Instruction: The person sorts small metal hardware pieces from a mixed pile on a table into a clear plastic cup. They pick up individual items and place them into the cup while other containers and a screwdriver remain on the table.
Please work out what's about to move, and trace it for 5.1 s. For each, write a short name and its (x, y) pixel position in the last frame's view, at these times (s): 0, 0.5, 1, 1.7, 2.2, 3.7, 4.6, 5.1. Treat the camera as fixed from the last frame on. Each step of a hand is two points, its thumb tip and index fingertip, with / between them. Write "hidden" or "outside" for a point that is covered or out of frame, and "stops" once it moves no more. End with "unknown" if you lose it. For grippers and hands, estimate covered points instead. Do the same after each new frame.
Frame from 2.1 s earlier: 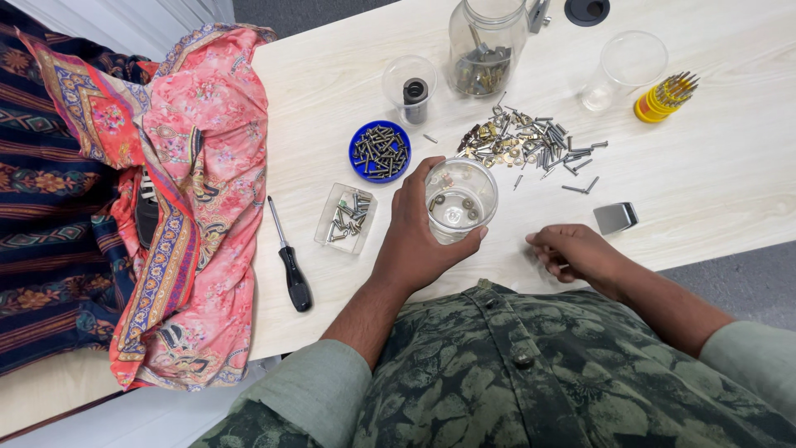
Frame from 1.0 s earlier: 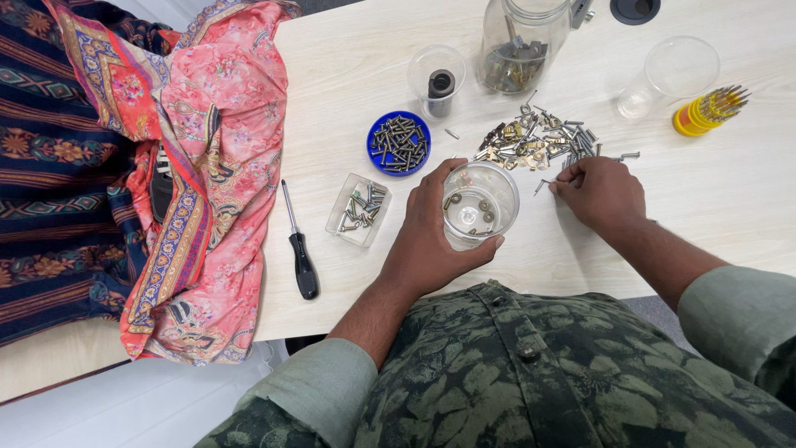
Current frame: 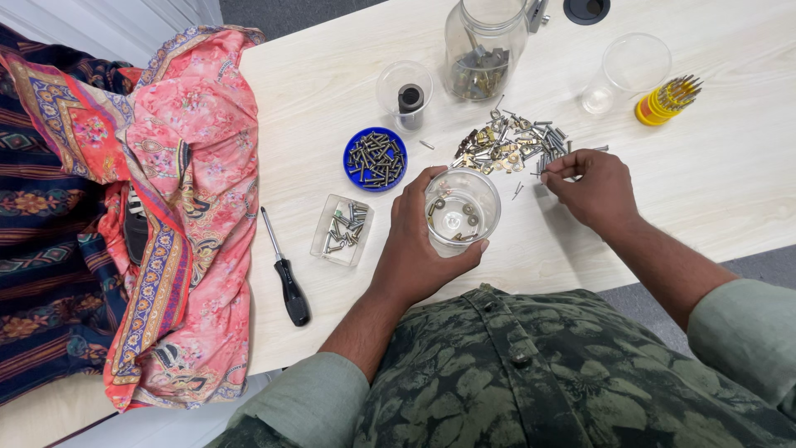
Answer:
thin metal nail: (539, 173) (532, 182) (526, 190) hidden hidden hidden hidden hidden
right hand: (545, 179)/(551, 176) (542, 183)/(547, 179) (526, 161)/(528, 157) (527, 181)/(529, 160) (521, 177)/(526, 167) (548, 168)/(550, 164) (533, 128)/(545, 126) (537, 120)/(546, 123)

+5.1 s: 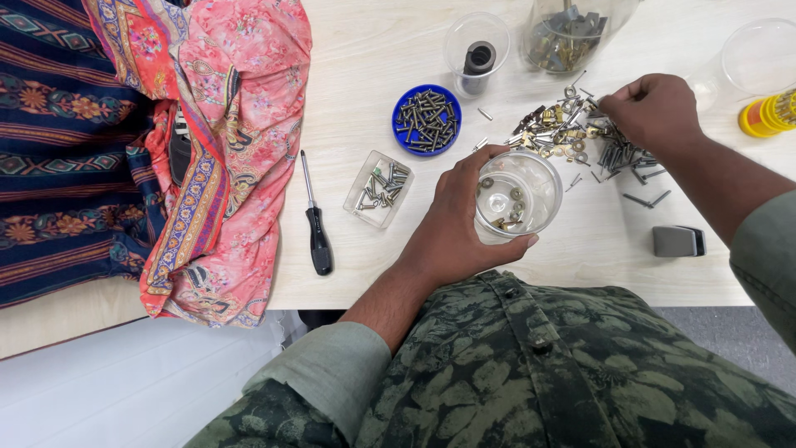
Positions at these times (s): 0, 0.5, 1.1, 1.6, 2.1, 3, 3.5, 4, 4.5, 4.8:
dark metal washer: hidden hidden hidden (598, 104) (601, 100) (542, 161) (527, 167) hidden hidden hidden
right hand: (608, 104)/(617, 110) (613, 100)/(626, 103) (607, 104)/(618, 98) (599, 110)/(609, 91) (599, 104)/(611, 108) (553, 164)/(541, 165) (559, 152)/(536, 166) (546, 175)/(525, 166) (567, 151)/(585, 142) (560, 159)/(576, 154)

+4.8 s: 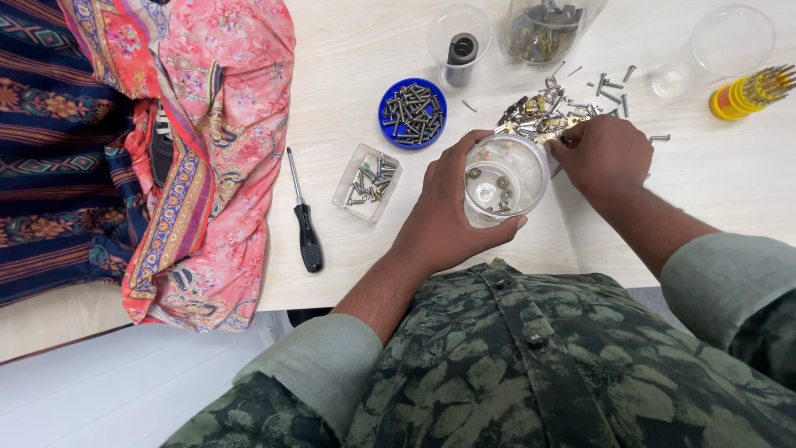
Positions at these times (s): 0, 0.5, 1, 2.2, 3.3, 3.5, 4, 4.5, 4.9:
dark metal washer: hidden (564, 143) (547, 149) (526, 162) (518, 167) hidden hidden hidden hidden
right hand: (550, 148)/(565, 143) (580, 128)/(592, 134) (565, 150)/(561, 160) (534, 168)/(533, 177) (531, 171)/(528, 171) (531, 172)/(527, 172) (566, 164)/(578, 157) (567, 159)/(578, 160) (568, 161)/(572, 147)

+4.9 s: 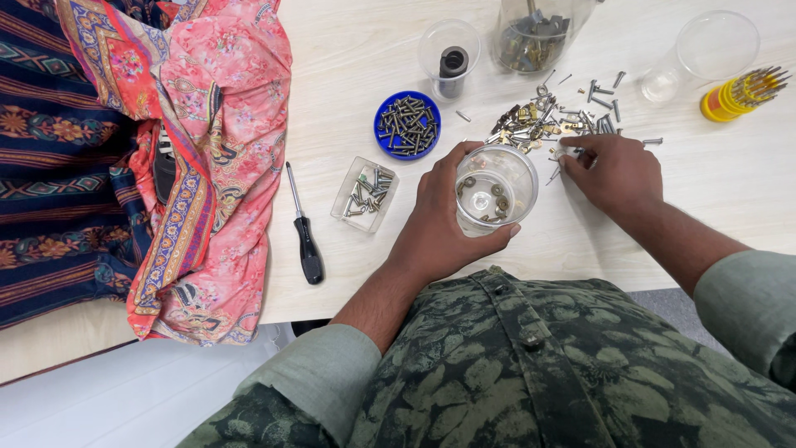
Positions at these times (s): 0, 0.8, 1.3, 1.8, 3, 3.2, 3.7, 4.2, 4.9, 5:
small metal washer: (560, 152) (552, 134) (491, 179) hidden hidden hidden hidden hidden hidden hidden
brass washer: hidden hidden hidden hidden (555, 151) (571, 151) (519, 176) (506, 179) (488, 183) (487, 182)
right hand: (564, 163)/(566, 148) (558, 135)/(565, 140) (499, 190)/(503, 177) (541, 158)/(540, 151) (555, 154)/(565, 155) (578, 157)/(580, 157) (531, 184)/(532, 178) (562, 157)/(562, 159) (544, 154)/(557, 146) (544, 154)/(553, 146)

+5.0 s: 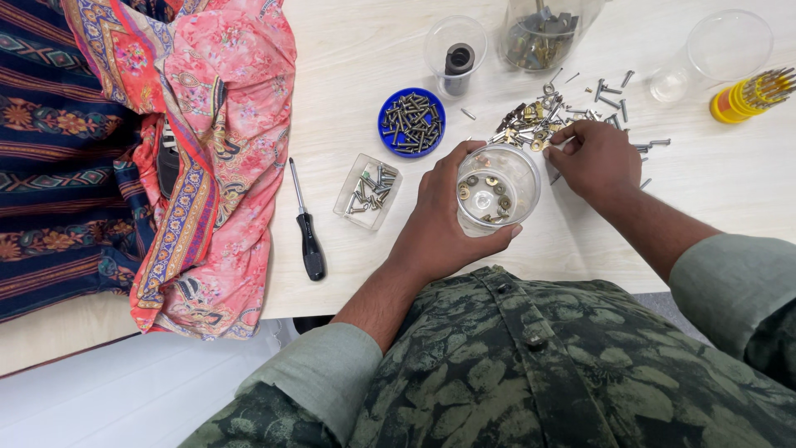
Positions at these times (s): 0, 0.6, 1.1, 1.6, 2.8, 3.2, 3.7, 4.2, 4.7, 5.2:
clear plastic cup with washers: (498, 189) (496, 189) (495, 187) (492, 189) (492, 185) (493, 185) (491, 184) (486, 192) (475, 184) (471, 182)
brass washer: hidden (545, 148) (530, 142) (495, 189) hidden hidden hidden hidden hidden hidden
brass washer: hidden hidden hidden hidden (538, 165) (543, 149) (504, 176) hidden hidden hidden
left hand: (514, 238)/(478, 142) (515, 237)/(477, 142) (515, 234)/(474, 139) (518, 233)/(477, 142) (509, 235)/(479, 137) (511, 235)/(481, 137) (517, 229)/(483, 139) (516, 235)/(476, 150) (507, 223)/(452, 147) (510, 219)/(451, 145)
right hand: (548, 155)/(557, 147) (544, 156)/(558, 153) (535, 150)/(542, 146) (513, 191)/(511, 177) (528, 172)/(530, 162) (546, 149)/(552, 148) (510, 186)/(505, 171) (509, 194)/(502, 179) (561, 140)/(562, 125) (547, 130)/(551, 117)

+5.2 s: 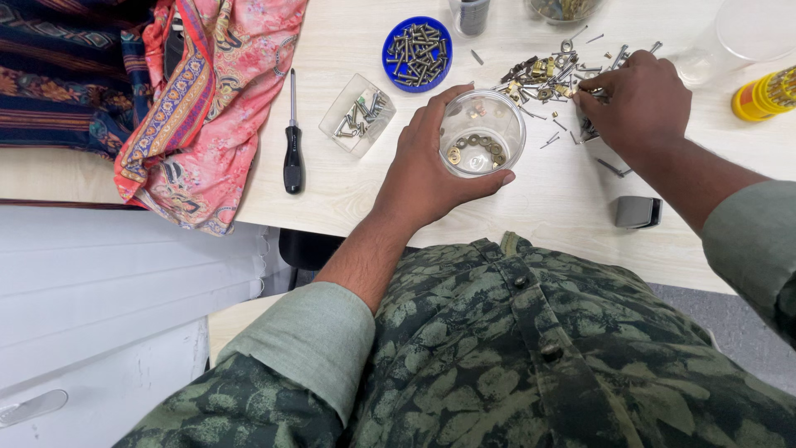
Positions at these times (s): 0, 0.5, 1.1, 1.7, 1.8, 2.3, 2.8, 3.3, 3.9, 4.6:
clear plastic cup with washers: (481, 134) (491, 137) (496, 134) (503, 139) stops
small metal washer: (577, 93) (578, 76) (491, 135) (495, 137) (495, 137) (485, 152) hidden hidden hidden hidden
left hand: (512, 183)/(470, 87) (523, 186)/(476, 82) (514, 179)/(482, 86) (518, 186)/(489, 84) (518, 186)/(488, 85) (523, 181)/(489, 86) (523, 184)/(500, 85) (521, 186)/(495, 86) stops
right hand: (578, 100)/(587, 87) (576, 81)/(588, 80) (497, 147)/(502, 132) (501, 148)/(506, 133) (502, 147)/(505, 132) (507, 143)/(508, 128) (508, 147)/(507, 131) (510, 146)/(511, 131) stops

